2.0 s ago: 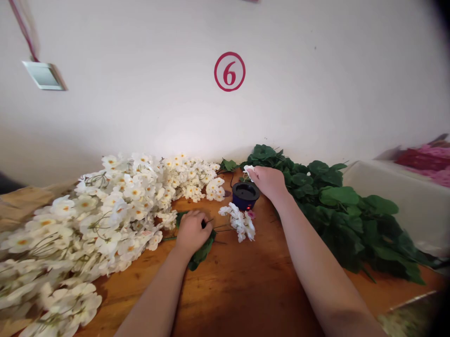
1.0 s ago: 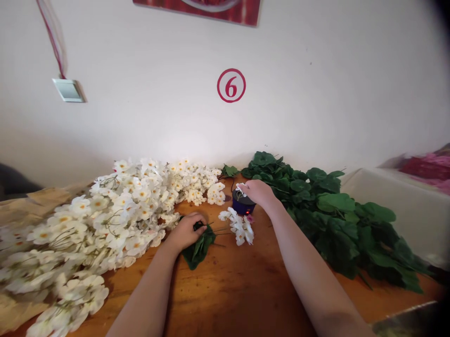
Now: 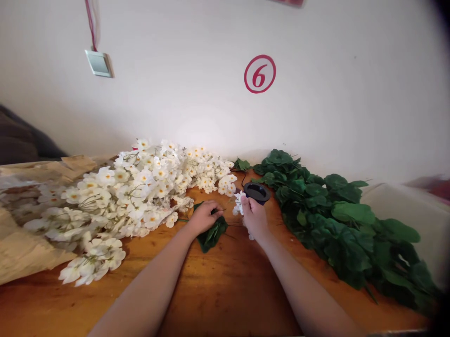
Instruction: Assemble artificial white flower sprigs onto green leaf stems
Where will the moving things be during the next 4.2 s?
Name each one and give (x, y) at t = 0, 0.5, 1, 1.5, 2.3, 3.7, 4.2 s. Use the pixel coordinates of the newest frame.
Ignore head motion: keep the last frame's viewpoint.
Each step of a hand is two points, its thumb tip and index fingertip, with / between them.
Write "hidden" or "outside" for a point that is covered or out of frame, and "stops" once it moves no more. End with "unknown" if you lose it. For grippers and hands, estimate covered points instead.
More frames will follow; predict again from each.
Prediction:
white flower sprig: (240, 202) (238, 204) (237, 205) (237, 206) (239, 214) (237, 221) (236, 222)
right hand: (244, 197)/(247, 211) (243, 199)/(244, 212) (242, 199)/(244, 213) (240, 200)/(243, 214) (234, 211)/(232, 211) (241, 218)/(236, 222) (239, 218)/(235, 222)

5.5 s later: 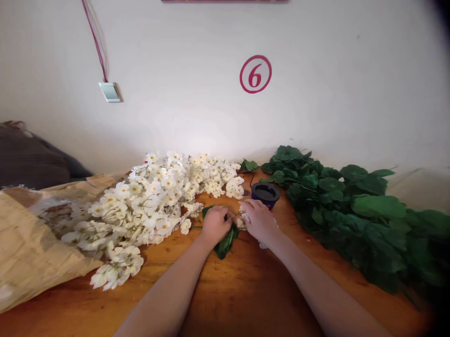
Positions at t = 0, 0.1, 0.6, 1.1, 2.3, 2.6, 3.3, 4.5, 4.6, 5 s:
green leaf stem with white blossoms: (224, 234) (224, 234) (220, 221) stops
white flower sprig: (243, 219) (251, 205) stops
white flower sprig: (193, 209) (193, 209) (191, 204) (221, 195) (239, 216) (241, 213) (244, 217) (250, 221) stops
left hand: (232, 216)/(231, 219) (230, 212)/(228, 215) (199, 205)/(195, 209) (216, 201)/(220, 196) (229, 208)/(225, 218) (228, 204)/(223, 220) (230, 206)/(228, 222) (245, 218)/(255, 208) (246, 218)/(253, 211) (245, 217)/(249, 209)
right hand: (246, 215)/(239, 204) (244, 214)/(240, 199) (255, 203)/(254, 195) (263, 199)/(260, 195) (244, 208)/(244, 212) (258, 200)/(250, 203) (249, 212)/(245, 199) (246, 211)/(244, 216) (246, 211)/(241, 215) (250, 208)/(242, 209)

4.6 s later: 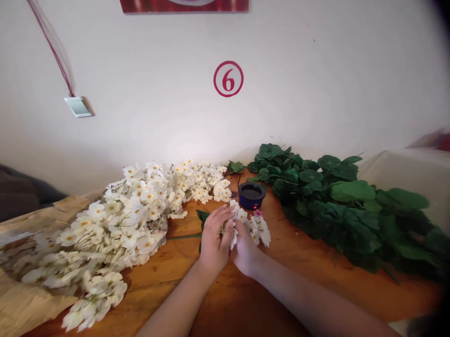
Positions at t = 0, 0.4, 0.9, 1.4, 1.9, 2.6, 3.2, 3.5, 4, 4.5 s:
white flower sprig: (234, 226) (233, 226) (233, 226) (229, 231) (229, 227) (223, 229) (225, 231) (222, 232) (225, 235) (252, 203)
left hand: (231, 224)/(237, 216) (231, 222)/(234, 213) (237, 226)/(238, 214) (229, 223)/(235, 215) (234, 223)/(240, 224) (227, 221)/(237, 224) (231, 222)/(238, 228) (224, 222)/(235, 219) (226, 222)/(238, 214) (216, 213)/(222, 213)
right hand: (229, 217)/(225, 222) (235, 212)/(227, 214) (238, 218)/(232, 220) (233, 216)/(222, 217) (232, 217)/(224, 218) (229, 218)/(220, 221) (233, 220)/(225, 221) (230, 221)/(217, 218) (230, 221)/(217, 228) (258, 190)/(257, 201)

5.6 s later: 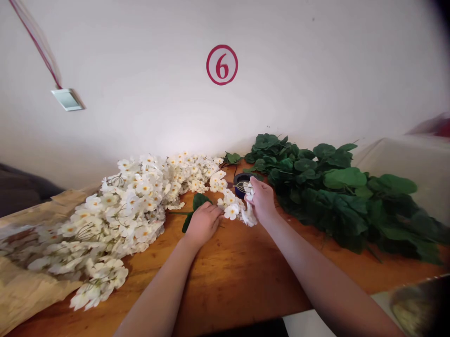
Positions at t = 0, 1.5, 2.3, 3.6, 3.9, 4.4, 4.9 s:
green leaf stem with white blossoms: (200, 212) (195, 214) (199, 211) (203, 224) (204, 219) (205, 215) (205, 222)
white flower sprig: (228, 201) (215, 196) (213, 193) (215, 192) (215, 191) (224, 201) (226, 205)
white flower sprig: (247, 191) (252, 188) (252, 188) (253, 186) (255, 180) (245, 170) (246, 175)
left hand: (222, 216)/(223, 218) (222, 216)/(225, 216) (210, 213)/(206, 208) (205, 209)/(207, 211) (206, 214)/(209, 215) (207, 222)/(212, 221) (210, 220)/(214, 225)
right hand: (251, 177)/(256, 191) (256, 174)/(261, 187) (255, 175)/(260, 188) (258, 173)/(261, 188) (263, 170)/(270, 187) (244, 163)/(249, 174) (243, 170)/(249, 178)

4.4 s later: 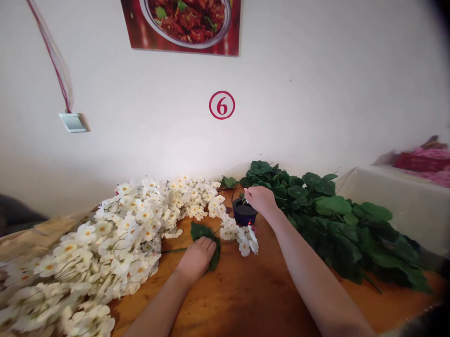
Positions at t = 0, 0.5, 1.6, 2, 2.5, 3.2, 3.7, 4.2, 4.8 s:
green leaf stem with white blossoms: (207, 243) (207, 252) (207, 255) (215, 273) (215, 277) stops
white flower sprig: (247, 196) (247, 200) (249, 194) (246, 200) (240, 205) (240, 231) stops
left hand: (209, 252)/(215, 250) (214, 250)/(217, 255) (214, 244)/(212, 251) (221, 243)/(216, 254) (224, 250)/(222, 258) (222, 255)/(222, 257) stops
right hand: (246, 189)/(251, 199) (244, 195)/(250, 203) (249, 186)/(255, 196) (246, 192)/(250, 200) (239, 195)/(245, 205) (238, 220)/(249, 233) stops

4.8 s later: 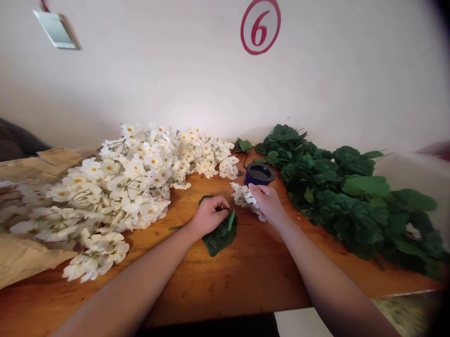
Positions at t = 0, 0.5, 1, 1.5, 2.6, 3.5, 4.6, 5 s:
green leaf stem with white blossoms: (220, 229) (220, 229) (220, 229) (220, 230) (220, 228) (218, 225) (218, 225) (218, 220)
white flower sprig: (240, 194) (240, 194) (239, 194) (238, 193) (238, 191) (235, 190) (233, 187) (237, 191)
white flower sprig: (249, 195) (249, 194) (248, 194) (248, 195) (246, 197) (241, 199) (239, 193) (247, 195)
left hand: (227, 212)/(229, 213) (227, 211)/(228, 212) (227, 212)/(228, 212) (227, 212)/(228, 213) (231, 209)/(227, 212) (223, 210)/(225, 215) (226, 204)/(227, 208) (122, 175)/(118, 171)
right hand: (250, 184)/(259, 198) (250, 185)/(258, 199) (250, 185)/(258, 199) (248, 186)/(256, 200) (240, 204)/(246, 207) (239, 206)/(247, 212) (238, 196)/(242, 203) (244, 194)/(245, 193)

